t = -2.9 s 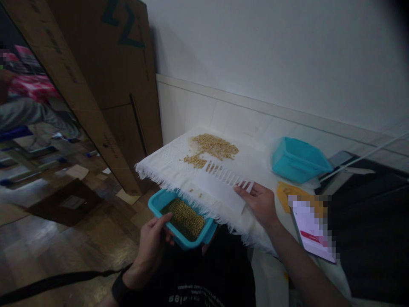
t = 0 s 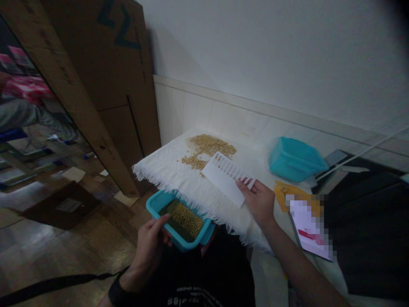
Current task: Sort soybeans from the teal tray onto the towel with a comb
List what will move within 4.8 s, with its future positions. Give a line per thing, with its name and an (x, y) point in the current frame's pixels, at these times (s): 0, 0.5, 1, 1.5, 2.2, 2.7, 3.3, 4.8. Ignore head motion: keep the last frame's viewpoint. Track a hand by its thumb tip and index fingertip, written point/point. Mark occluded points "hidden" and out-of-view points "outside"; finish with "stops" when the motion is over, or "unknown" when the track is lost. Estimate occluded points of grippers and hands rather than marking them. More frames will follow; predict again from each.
white plastic comb: (228, 177) (228, 177) (224, 177) (220, 177) (214, 178) (212, 180) (208, 191) (202, 158)
right hand: (238, 182)/(238, 182) (237, 182)/(238, 181) (234, 183)/(235, 180) (229, 180)/(229, 179) (223, 181)/(224, 180) (221, 184)/(222, 182) (220, 196)/(221, 194) (210, 160)/(211, 159)

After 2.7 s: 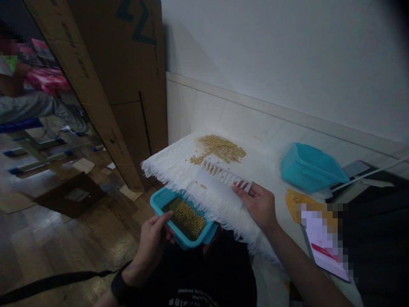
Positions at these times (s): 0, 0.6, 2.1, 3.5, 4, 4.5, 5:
teal tray with soybeans: (184, 218) (184, 217) (181, 216) (188, 221) (188, 221) (191, 223) (192, 224)
white plastic comb: (223, 182) (219, 194) (212, 159) (241, 171) (239, 182) (242, 192) (245, 200)
left hand: (173, 211)/(171, 229) (173, 211)/(170, 230) (172, 209)/(169, 227) (179, 214)/(175, 230) (179, 215)/(175, 232) (181, 216)/(177, 236) (181, 217)/(178, 236)
right hand: (233, 187)/(233, 186) (232, 201)/(233, 198) (220, 162)/(221, 161) (251, 181)/(250, 181) (252, 192)/(248, 190) (254, 204)/(250, 199) (256, 210)/(251, 205)

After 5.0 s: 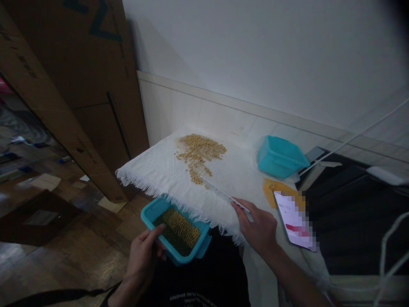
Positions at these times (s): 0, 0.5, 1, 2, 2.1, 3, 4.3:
white plastic comb: (225, 196) (229, 196) (232, 198) (226, 205) (227, 206) (225, 195) (213, 201)
right hand: (236, 205)/(231, 200) (243, 206)/(240, 202) (244, 209)/(243, 206) (240, 215)/(236, 211) (241, 217)/(237, 213) (237, 205)/(237, 203) (225, 207)/(222, 204)

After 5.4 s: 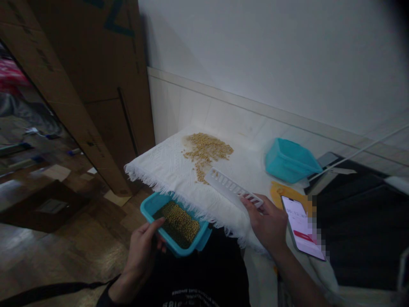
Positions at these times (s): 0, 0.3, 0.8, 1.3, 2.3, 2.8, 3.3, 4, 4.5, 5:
white plastic comb: (232, 189) (233, 190) (236, 194) (235, 195) (227, 194) (220, 203) (230, 194) (221, 190) (221, 190) (228, 190)
right hand: (245, 198)/(245, 197) (246, 198)/(247, 198) (247, 204)/(247, 204) (247, 203)/(246, 203) (239, 203)/(239, 203) (235, 208)/(234, 206) (241, 202)/(242, 200) (231, 199)/(232, 197) (233, 201)/(235, 199) (239, 200)/(242, 198)

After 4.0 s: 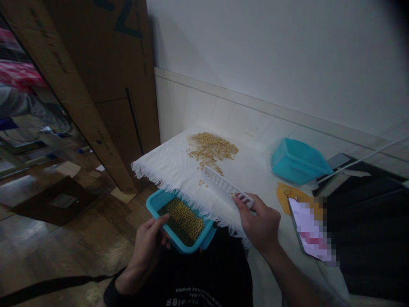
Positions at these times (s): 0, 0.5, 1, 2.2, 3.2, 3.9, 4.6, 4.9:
white plastic comb: (226, 188) (227, 189) (234, 189) (221, 184) (229, 183) (232, 188) (218, 180) (212, 189)
left hand: (169, 215)/(166, 235) (167, 214)/(163, 232) (169, 214)/(165, 233) (166, 212)/(162, 231) (164, 211)/(160, 230) stops
right hand: (237, 198)/(237, 196) (239, 200)/(240, 198) (245, 199)/(247, 198) (232, 192)/(232, 191) (240, 192)/(243, 192) (242, 196)/(244, 196) (229, 188)/(229, 187) (223, 195)/(223, 194)

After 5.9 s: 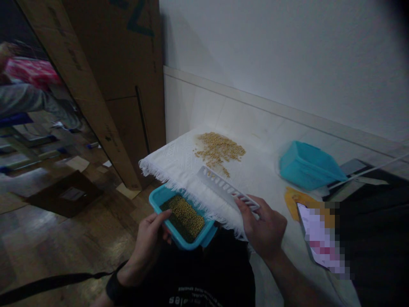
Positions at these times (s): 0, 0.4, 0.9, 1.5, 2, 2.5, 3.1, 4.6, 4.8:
white plastic comb: (227, 189) (233, 183) (236, 187) (235, 189) (231, 192) (234, 197) (232, 193) (220, 184) (219, 184)
right hand: (240, 201)/(240, 198) (244, 194)/(245, 193) (247, 198)/(248, 196) (246, 200)/(248, 199) (243, 201)/(244, 200) (246, 207)/(247, 206) (244, 204)/(245, 203) (232, 194)/(232, 193) (230, 194)/(230, 193)

